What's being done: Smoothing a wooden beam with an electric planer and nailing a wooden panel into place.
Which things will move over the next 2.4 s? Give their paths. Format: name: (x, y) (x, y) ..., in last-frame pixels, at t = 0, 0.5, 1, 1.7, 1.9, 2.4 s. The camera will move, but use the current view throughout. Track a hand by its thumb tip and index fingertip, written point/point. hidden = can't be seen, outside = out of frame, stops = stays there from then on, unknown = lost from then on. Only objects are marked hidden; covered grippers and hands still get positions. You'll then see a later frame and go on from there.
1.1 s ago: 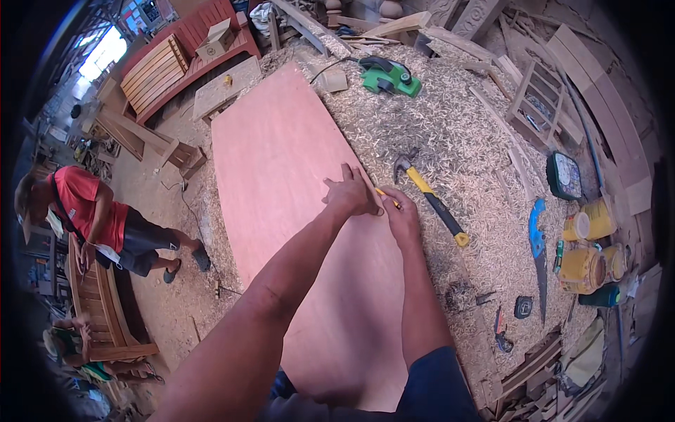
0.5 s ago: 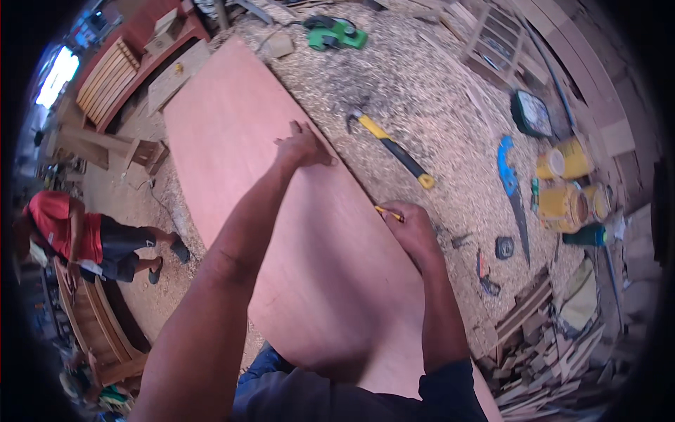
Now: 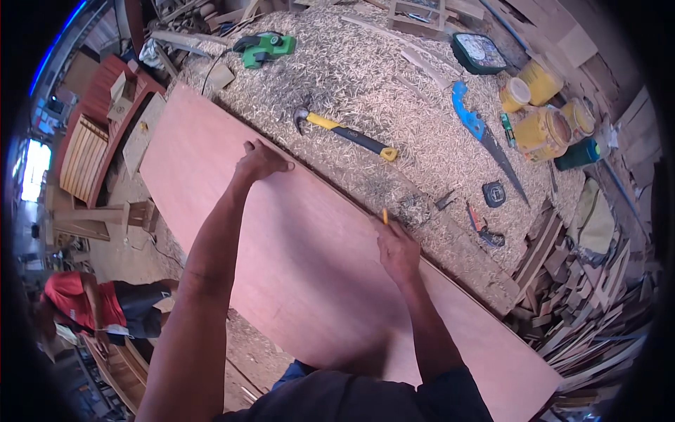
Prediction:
yellow pencil: (385, 216) (380, 219) (346, 194) (362, 201) (411, 240) (436, 264)
left hand: (287, 171)/(273, 149) (349, 218)/(307, 185) (349, 220)/(312, 185) (349, 213)/(311, 179) (348, 210)/(314, 179) (382, 250)/(359, 221)
right hand: (380, 233)/(376, 218) (376, 235)/(373, 220) (343, 194)/(339, 183) (362, 204)/(355, 197) (411, 244)/(402, 235) (435, 270)/(427, 257)

